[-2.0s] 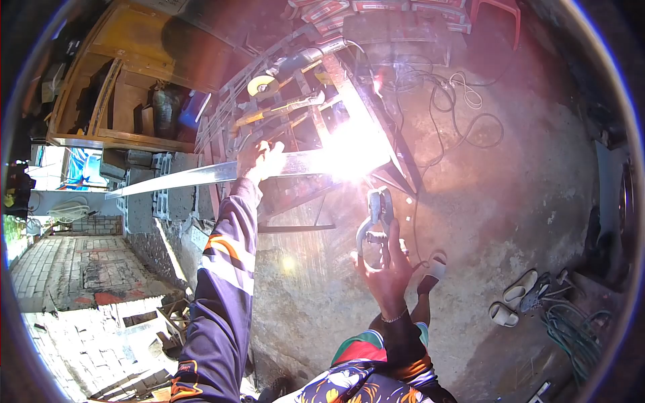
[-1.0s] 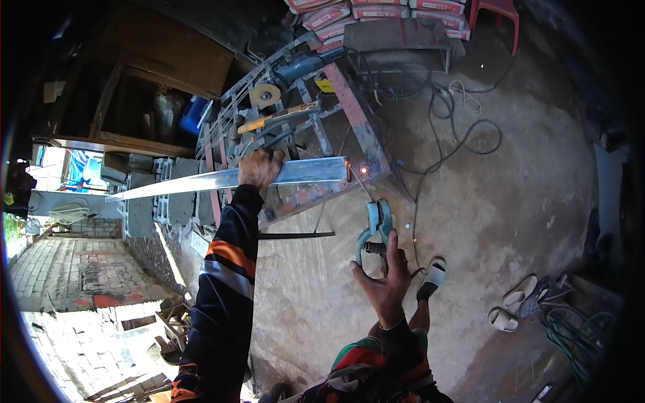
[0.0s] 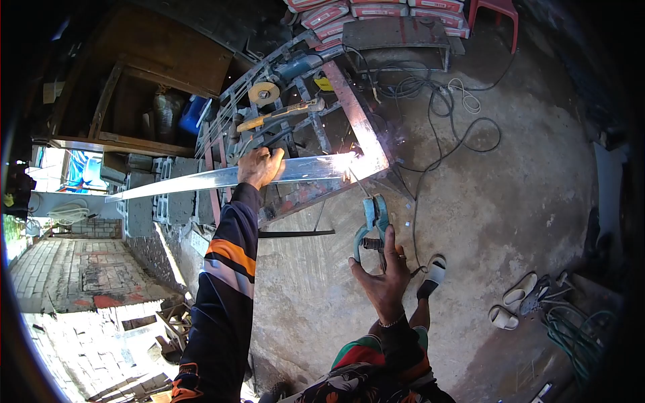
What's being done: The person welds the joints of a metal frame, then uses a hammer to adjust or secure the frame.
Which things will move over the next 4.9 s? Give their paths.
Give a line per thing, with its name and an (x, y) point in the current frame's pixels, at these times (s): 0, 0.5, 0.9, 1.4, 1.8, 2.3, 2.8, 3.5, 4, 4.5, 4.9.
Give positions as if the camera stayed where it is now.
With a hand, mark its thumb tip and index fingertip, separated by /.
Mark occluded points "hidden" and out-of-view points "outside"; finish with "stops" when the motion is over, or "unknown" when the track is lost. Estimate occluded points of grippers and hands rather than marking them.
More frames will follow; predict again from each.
teal electrode holder with welding rod: (375, 231) (381, 232) (377, 231) (375, 232) (387, 239) (377, 234) (375, 231) (378, 234) (375, 234) (376, 234) (421, 211)
right hand: (356, 260)/(390, 228) (358, 261)/(395, 228) (358, 262)/(392, 227) (356, 263)/(390, 228) (358, 265)/(401, 234) (356, 264)/(392, 231) (354, 262)/(389, 228) (357, 265)/(392, 232) (357, 263)/(391, 231) (354, 265)/(390, 230) (412, 235)/(440, 210)

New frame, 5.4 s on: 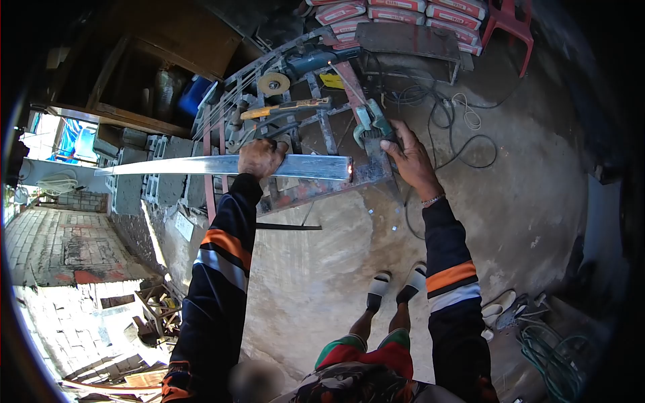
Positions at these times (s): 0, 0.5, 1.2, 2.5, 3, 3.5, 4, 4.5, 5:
wooden-handled ball-peen hammer: (278, 109) (278, 109) (267, 105) (371, 232) (365, 231) (375, 229) (371, 243) (381, 246) (405, 267)
right hand: (385, 140)/(389, 119) (397, 154)/(399, 144) (247, 110)/(249, 106) (381, 208)/(372, 207) (369, 203)/(362, 202) (378, 203)/(370, 202) (379, 218)/(369, 220) (388, 232)/(377, 228) (416, 256)/(403, 251)

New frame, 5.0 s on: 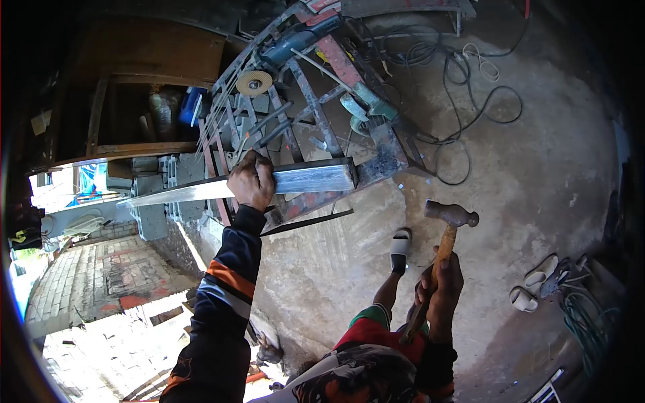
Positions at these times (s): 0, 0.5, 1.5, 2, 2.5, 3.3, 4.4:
teal electrode holder with welding rod: (370, 111) (370, 111) (370, 111) (346, 79) (501, 206) (411, 229) (399, 225)
wooden-handled ball-peen hammer: (435, 270) (207, 168) (246, 120) stops
left hand: (263, 161)/(264, 162) (276, 152)/(276, 148) (277, 146)/(271, 161) (270, 146)/(265, 157) (274, 149)/(269, 156) (271, 146)/(260, 159) (274, 152)/(267, 157)
right hand: (446, 259)/(433, 251) (200, 176)/(196, 150) (421, 116)/(423, 101) (373, 100)/(377, 80) (482, 243)/(508, 189) (380, 277)/(427, 227) (369, 269)/(415, 221)

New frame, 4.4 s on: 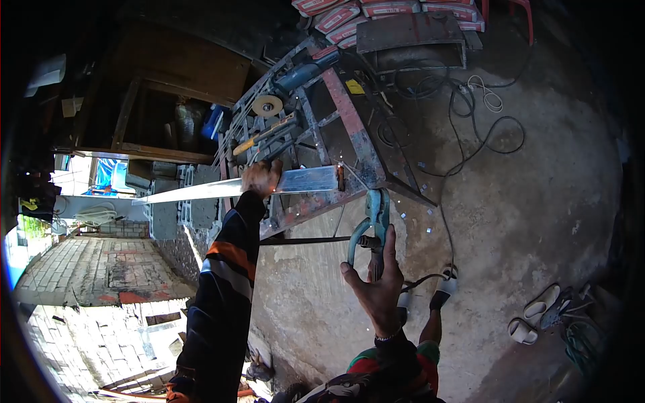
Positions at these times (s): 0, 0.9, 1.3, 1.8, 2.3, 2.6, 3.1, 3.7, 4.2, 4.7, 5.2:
teal electrode holder with welding rod: (374, 229) (367, 229) (371, 229) (369, 231) (369, 230) (372, 234) (368, 232) (376, 236) (369, 234) (367, 234) (378, 242)

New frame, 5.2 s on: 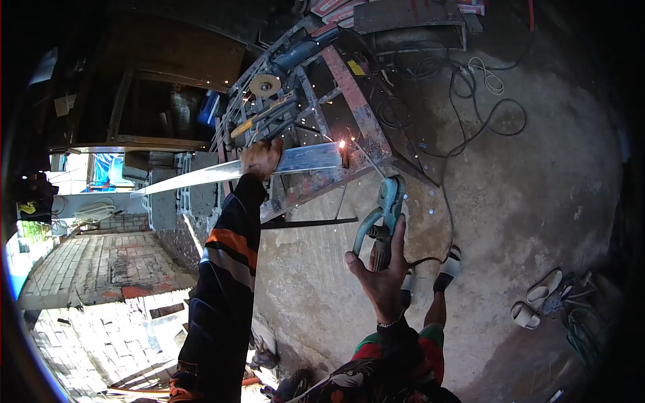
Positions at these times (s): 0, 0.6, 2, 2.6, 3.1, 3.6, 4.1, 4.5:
teal electrode holder with welding rod: (385, 220) (375, 213) (373, 214) (381, 216) (374, 216) stops

